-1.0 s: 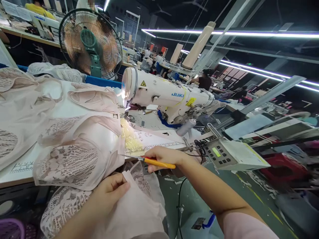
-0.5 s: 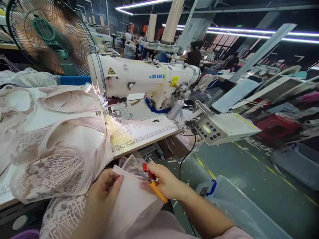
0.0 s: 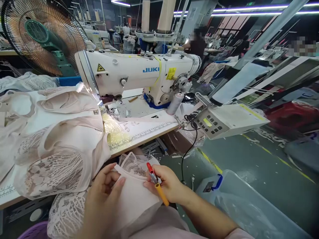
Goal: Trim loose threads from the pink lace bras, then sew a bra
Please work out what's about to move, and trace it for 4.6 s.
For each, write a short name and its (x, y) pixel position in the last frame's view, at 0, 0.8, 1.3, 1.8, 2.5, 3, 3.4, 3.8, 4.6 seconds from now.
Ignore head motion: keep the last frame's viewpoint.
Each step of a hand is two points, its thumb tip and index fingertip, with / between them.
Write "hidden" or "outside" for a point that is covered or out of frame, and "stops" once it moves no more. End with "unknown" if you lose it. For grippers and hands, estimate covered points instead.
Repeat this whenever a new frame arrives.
orange and red handled scissors: (157, 184) (156, 183) (153, 181) (139, 189) (152, 179) (146, 182) (157, 185) (153, 172) (166, 176)
pink lace bra: (134, 194) (131, 194) (132, 193) (129, 196) (136, 190) (139, 209) (138, 225) (141, 204) (141, 186)
left hand: (123, 176)/(115, 165) (119, 178)/(116, 177) unknown
right hand: (144, 185)/(153, 183) (144, 185)/(154, 181) (144, 187)/(156, 183) (142, 195)/(146, 187) (140, 193)/(141, 176) (135, 187)/(137, 178) (141, 205)/(150, 194) (148, 195)/(151, 180) (169, 201)/(166, 183)

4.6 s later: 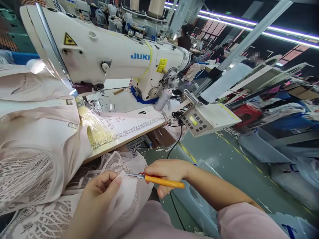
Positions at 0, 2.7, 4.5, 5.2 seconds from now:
orange and red handled scissors: (152, 179) (230, 153) (135, 209) (150, 212)
pink lace bra: (37, 159) (37, 159) outside outside
left hand: (126, 176)/(122, 186) outside unknown
right hand: (155, 208)/(152, 185) (207, 150)/(213, 152) outside/(122, 224) (125, 229)/(129, 218)

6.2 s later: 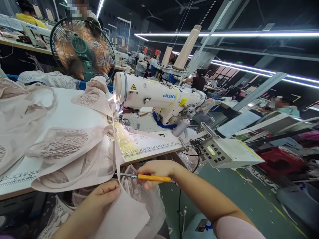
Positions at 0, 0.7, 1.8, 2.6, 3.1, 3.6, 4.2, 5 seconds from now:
orange and red handled scissors: (144, 177) (149, 188) hidden (149, 204) (151, 202) (147, 214) (145, 217) (144, 212)
pink lace bra: (125, 216) (132, 216) (131, 220) (127, 218) (137, 224) (129, 231) (131, 238) outside
left hand: (123, 189)/(123, 197) (124, 194)/(124, 196) (122, 194)/(114, 205) (113, 189)/(110, 183) (142, 202)/(141, 209) (129, 193)/(123, 200) (126, 192)/(119, 198) (125, 198)/(125, 206)
right hand: (144, 197)/(144, 186) (139, 211)/(144, 194) unknown

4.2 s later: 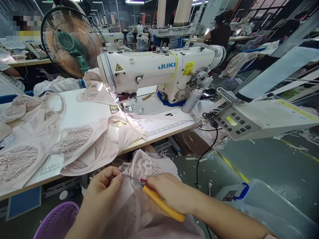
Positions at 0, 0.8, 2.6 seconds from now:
orange and red handled scissors: (152, 193) (145, 190) (267, 165)
pink lace bra: (132, 211) (129, 215) (142, 177)
left hand: (126, 175)/(121, 179) (126, 180)/(128, 186) (107, 200)/(114, 187)
right hand: (144, 203)/(155, 196) (133, 206)/(149, 192) (231, 154)/(240, 153)

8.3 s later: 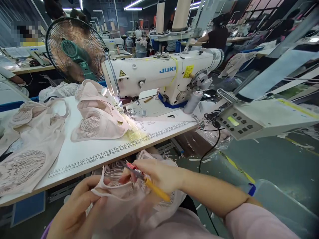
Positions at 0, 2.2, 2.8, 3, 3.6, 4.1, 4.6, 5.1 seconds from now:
orange and red handled scissors: (148, 181) (180, 184) (170, 176) (173, 178) (171, 180) (166, 180) (165, 186) (165, 182)
pink lace bra: (122, 202) (154, 203) (147, 192) (149, 194) (147, 197) (153, 198) (155, 205) (151, 202)
left hand: (104, 196)/(110, 196) (139, 184)/(137, 189) (139, 170)/(136, 172) (139, 172)/(136, 172) (135, 172)/(130, 171) (154, 180)/(155, 183) (150, 177)/(145, 183) (146, 174)/(142, 175)
right hand: (134, 206)/(137, 183) (168, 190)/(172, 189) (160, 179)/(168, 179) (160, 180)/(167, 180) (160, 183)/(167, 183) (158, 185)/(169, 181) (157, 196)/(170, 188) (156, 187)/(162, 185)

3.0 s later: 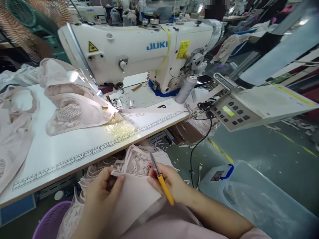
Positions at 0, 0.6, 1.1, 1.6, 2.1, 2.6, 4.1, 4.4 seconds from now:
orange and red handled scissors: (160, 178) (159, 181) (153, 183) (150, 193) (150, 193) (148, 193) (154, 173) (154, 173)
pink lace bra: (135, 199) (131, 206) (137, 207) (138, 219) (131, 225) (121, 224) (138, 203) (138, 202)
left hand: (122, 175)/(120, 175) (117, 178)/(113, 176) (139, 186)/(140, 187) (133, 185)/(129, 190) (125, 189)/(122, 186) (113, 185)/(108, 186) (119, 168)/(119, 178) (118, 167)/(119, 174)
right hand: (147, 182)/(154, 181) (147, 187)/(154, 184) (144, 190)/(156, 183) (140, 210)/(156, 192) (138, 202)/(146, 198) (132, 193)/(141, 194) (149, 191)/(160, 175) (149, 197)/(159, 175)

